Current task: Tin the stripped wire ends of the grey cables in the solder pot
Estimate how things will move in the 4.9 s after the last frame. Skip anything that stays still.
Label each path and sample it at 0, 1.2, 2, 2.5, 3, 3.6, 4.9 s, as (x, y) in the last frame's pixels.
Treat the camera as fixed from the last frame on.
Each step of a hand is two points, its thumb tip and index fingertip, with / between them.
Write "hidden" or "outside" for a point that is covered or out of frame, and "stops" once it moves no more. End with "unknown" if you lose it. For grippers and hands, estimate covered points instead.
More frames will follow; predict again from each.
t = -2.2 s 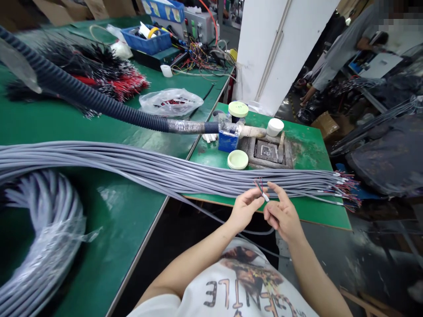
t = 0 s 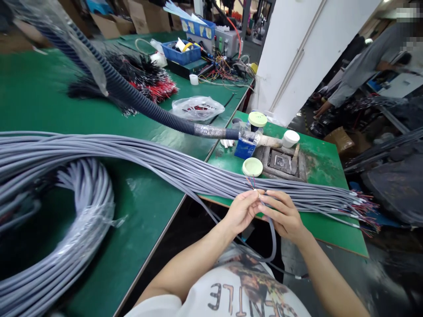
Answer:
grey cable with stripped wire ends: (205, 207) (203, 206) (206, 200) (206, 199) (203, 200) (210, 207) (216, 212)
left hand: (258, 193)/(263, 193) (255, 212)/(259, 211) (254, 213)/(259, 212) (254, 210)/(259, 210) (262, 203)/(267, 201) (273, 215)/(275, 213) (290, 230)/(295, 216)
right hand: (268, 216)/(260, 209) (261, 152)/(259, 154) (297, 147)/(297, 150) (292, 148)/(292, 151) (292, 212)/(285, 203) (287, 245)/(276, 238) (284, 269)/(277, 258)

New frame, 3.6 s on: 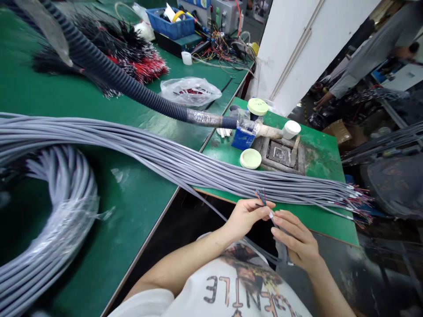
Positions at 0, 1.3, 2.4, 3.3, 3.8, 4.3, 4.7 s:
grey cable with stripped wire ends: hidden hidden (329, 220) (238, 203) (236, 198) (235, 197) (231, 195)
left hand: (272, 210)/(274, 208) (286, 223)/(292, 209) (320, 207)/(325, 194) (287, 209)/(280, 210) (277, 204)/(274, 204) (279, 212)/(276, 211) (273, 199)/(268, 201)
right hand: (285, 239)/(274, 233) (279, 259)/(272, 248) (377, 235)/(370, 224) (289, 220)/(283, 226) (281, 218)/(275, 222) (281, 211)/(279, 214) (276, 198)/(276, 201)

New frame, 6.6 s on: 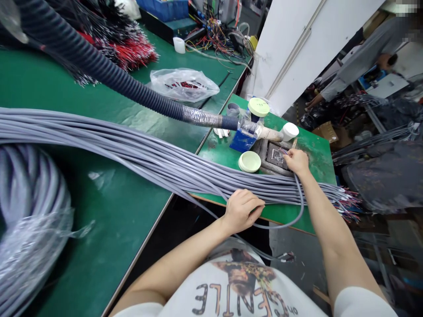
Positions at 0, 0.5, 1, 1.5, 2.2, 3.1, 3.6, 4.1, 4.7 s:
grey cable with stripped wire ends: (221, 194) (221, 194) (221, 194) (226, 209) (221, 201) (227, 205) (228, 207) (225, 206) (219, 213)
left hand: (262, 207)/(265, 206) (262, 207)/(264, 206) (261, 207)/(264, 205) (272, 201)/(270, 195) (265, 208)/(267, 206) unknown
right hand: (285, 156)/(286, 158) (285, 156)/(285, 158) (291, 159)/(293, 164) (283, 189)/(284, 198) (259, 159)/(259, 162) (289, 157)/(290, 158) (287, 157)/(288, 159) (292, 163)/(293, 167) (278, 205)/(273, 194)

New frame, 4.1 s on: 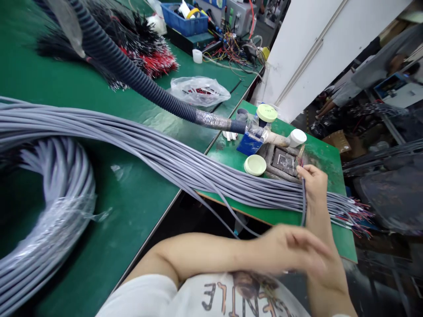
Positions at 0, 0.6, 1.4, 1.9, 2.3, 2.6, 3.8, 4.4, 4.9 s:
grey cable with stripped wire ends: (229, 207) (222, 210) (221, 209) (219, 208) (219, 206) (244, 241) (240, 214) (246, 213) (246, 213)
left hand: (314, 250)/(314, 240) (275, 205)/(274, 202) (282, 222)/(282, 222) (272, 213)/(273, 212) (267, 201)/(271, 204) (253, 200)/(256, 193) (232, 187)/(234, 184) stops
right hand: (297, 168)/(298, 172) (281, 209)/(276, 198) (275, 209)/(273, 204) (283, 210)/(280, 205) (276, 218)/(269, 212) (293, 187)/(290, 178) (280, 152)/(278, 150) (300, 154)/(298, 153) (298, 154)/(297, 153)

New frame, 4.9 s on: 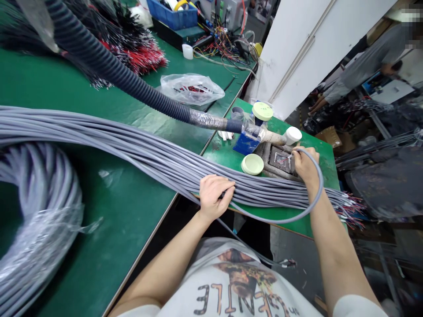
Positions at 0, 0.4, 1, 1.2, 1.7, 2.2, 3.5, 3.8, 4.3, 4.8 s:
grey cable with stripped wire ends: (245, 212) (227, 206) (224, 211) (224, 212) (217, 211) (217, 205) stops
grey cable with stripped wire ends: hidden hidden hidden hidden hidden (303, 215) (240, 200) stops
left hand: (231, 188)/(234, 184) (266, 208)/(274, 199) (277, 221)/(282, 218) (278, 221)/(282, 221) (296, 237)/(298, 230) (296, 215)/(296, 213) (286, 218)/(284, 215) (285, 213)/(284, 210) (287, 212)/(280, 209) (284, 209)/(279, 204)
right hand: (295, 152)/(293, 151) (292, 210)/(293, 206) (283, 243)/(283, 241) (283, 245)/(284, 242) (314, 279)/(308, 268) (312, 230)/(301, 220) (292, 230)/(285, 226) (290, 230)/(284, 225) (284, 227)/(278, 221) (281, 227)/(276, 222)

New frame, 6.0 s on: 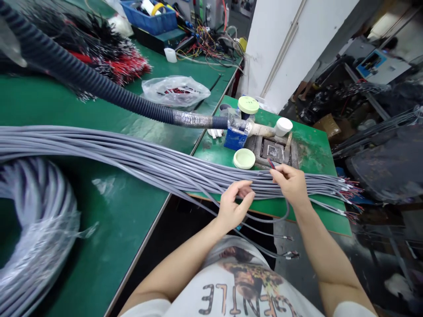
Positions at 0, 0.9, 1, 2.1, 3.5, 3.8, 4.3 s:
grey cable with stripped wire ends: (261, 220) (263, 207) (265, 207) (270, 201) (261, 227) (239, 204) (238, 203)
left hand: (253, 193)/(252, 183) (248, 199)/(252, 195) (248, 199)/(252, 195) (248, 199)/(253, 196) (271, 188)/(269, 177) (278, 185)/(276, 183) (282, 201)/(282, 189)
right hand: (271, 171)/(272, 178) (257, 151)/(259, 156) (267, 148)/(269, 154) (279, 150)/(282, 154) (283, 175)/(285, 185) (284, 187)/(281, 193) (291, 207)/(290, 187)

